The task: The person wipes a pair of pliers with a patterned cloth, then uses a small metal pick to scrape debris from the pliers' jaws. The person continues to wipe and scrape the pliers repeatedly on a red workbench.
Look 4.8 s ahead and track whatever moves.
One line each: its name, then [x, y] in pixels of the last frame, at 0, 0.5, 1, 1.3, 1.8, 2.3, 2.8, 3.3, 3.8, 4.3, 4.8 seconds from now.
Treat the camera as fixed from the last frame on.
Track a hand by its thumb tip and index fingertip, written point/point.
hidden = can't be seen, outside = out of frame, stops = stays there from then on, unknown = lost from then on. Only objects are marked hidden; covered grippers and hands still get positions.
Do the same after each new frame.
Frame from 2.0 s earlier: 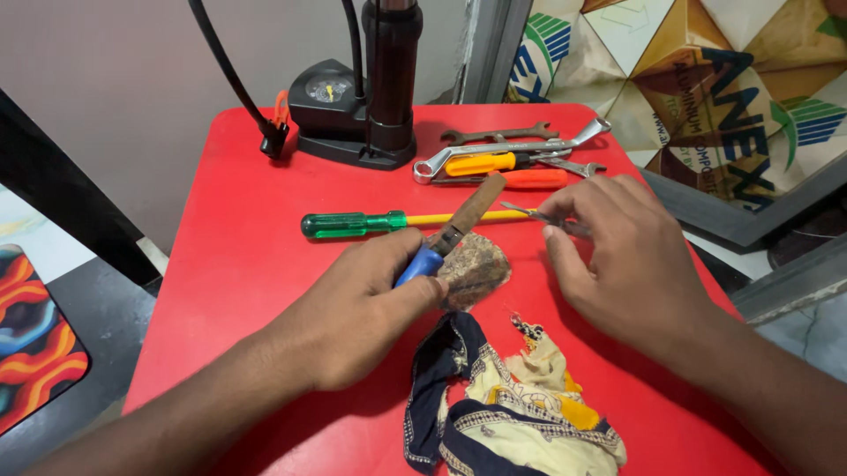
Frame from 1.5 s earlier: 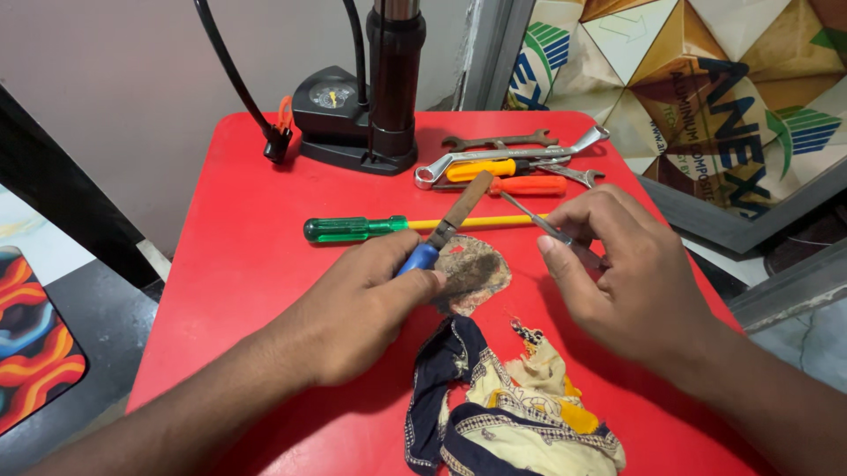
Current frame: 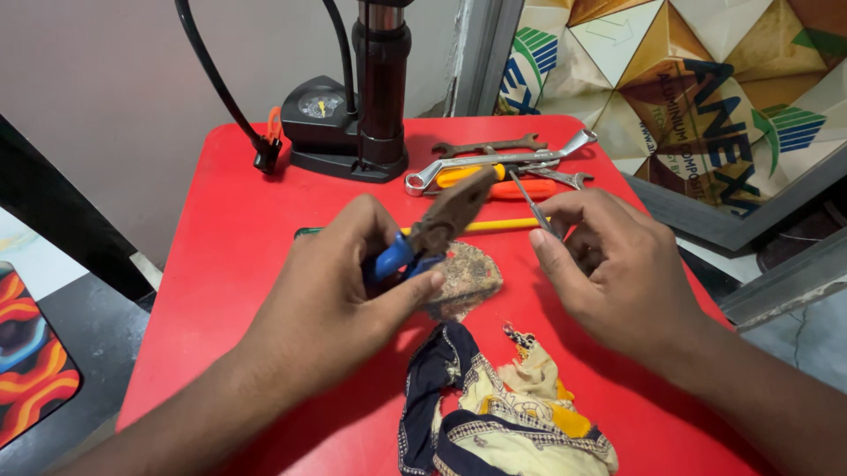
rusty pliers with blue handles: [423, 241] [417, 255] [416, 265] [416, 265] [413, 262] [402, 269] [410, 297] [415, 289] [419, 291] stops
small metal pick with clear handle: [549, 229] [532, 271] [545, 262] [536, 261] [523, 273] [520, 272] [507, 280] [487, 305] [492, 299] [502, 303] [510, 301]
left hand: [430, 281]/[381, 268] [405, 283]/[372, 263] [393, 291]/[381, 252] [398, 294]/[394, 256] [393, 295]/[380, 274] [385, 298]/[367, 278] [394, 315]/[366, 301] [412, 326]/[378, 336] [409, 332]/[376, 345] [392, 340]/[376, 341] [399, 339]/[380, 340]
right hand: [542, 238]/[548, 213] [523, 282]/[503, 236] [531, 269]/[512, 223] [526, 274]/[499, 226] [519, 287]/[488, 240] [508, 283]/[486, 240] [500, 289]/[482, 253] [478, 310]/[448, 270] [490, 302]/[458, 267] [493, 302]/[464, 273] [500, 309]/[473, 280]

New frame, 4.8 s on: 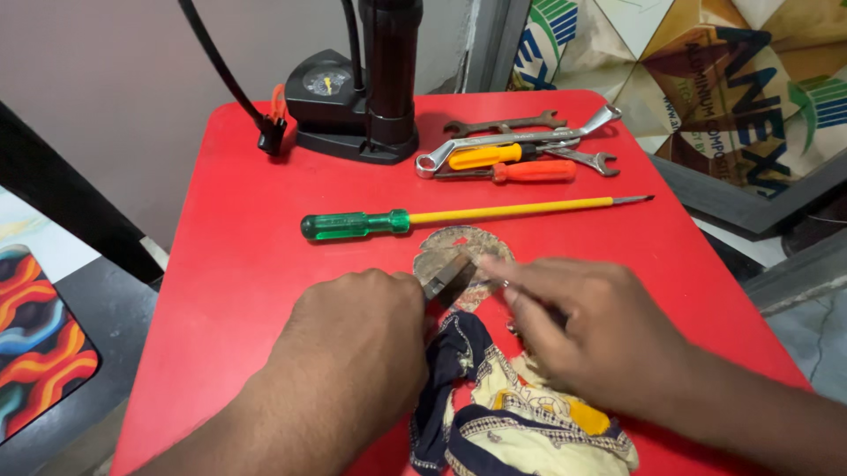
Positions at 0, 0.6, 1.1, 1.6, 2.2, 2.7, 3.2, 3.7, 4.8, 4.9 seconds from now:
small metal pick with clear handle: [527, 295] [512, 310] [513, 304] [517, 301] [512, 302] [533, 286] [521, 298] [522, 297] [502, 327] [501, 329]
left hand: [410, 333]/[390, 334] [401, 344]/[384, 337] [404, 339]/[385, 336] [402, 343]/[383, 340] [398, 343]/[379, 337] [395, 344]/[379, 338] [408, 341]/[381, 342] [407, 339]/[383, 340] [395, 343]/[380, 339] [396, 344]/[381, 340]
right hand: [517, 302]/[487, 272] [508, 311]/[472, 276] [505, 302]/[474, 270] [510, 297]/[477, 267] [512, 317]/[477, 287] [524, 296]/[497, 266] [518, 311]/[483, 273] [510, 307]/[479, 276] [494, 337]/[462, 300] [493, 337]/[462, 299]

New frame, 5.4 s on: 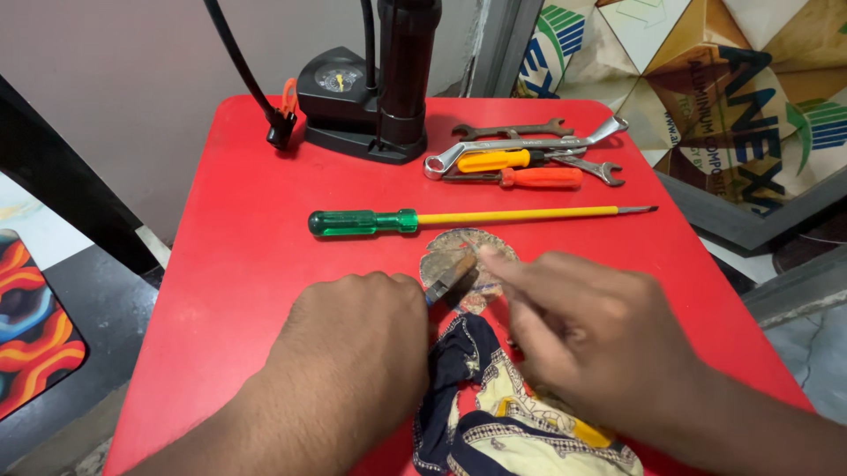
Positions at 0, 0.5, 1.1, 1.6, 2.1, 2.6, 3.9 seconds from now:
rusty pliers with blue handles: [435, 291] [441, 300] [447, 307] [453, 310] [455, 318] [461, 317] [472, 305]
small metal pick with clear handle: [532, 300] [523, 344] [525, 349] [542, 319] [572, 299] [581, 300] [533, 387]
left hand: [395, 346]/[382, 333] [393, 353]/[379, 332] [430, 347]/[391, 340] [420, 361]/[392, 346] [447, 363]/[397, 344] [449, 363]/[401, 351] [438, 371]/[417, 336]
right hand: [519, 314]/[486, 262] [519, 367]/[488, 324] [519, 385]/[494, 342] [541, 365]/[508, 312] [563, 356]/[521, 266] [548, 323]/[528, 316] [501, 418]/[509, 386]

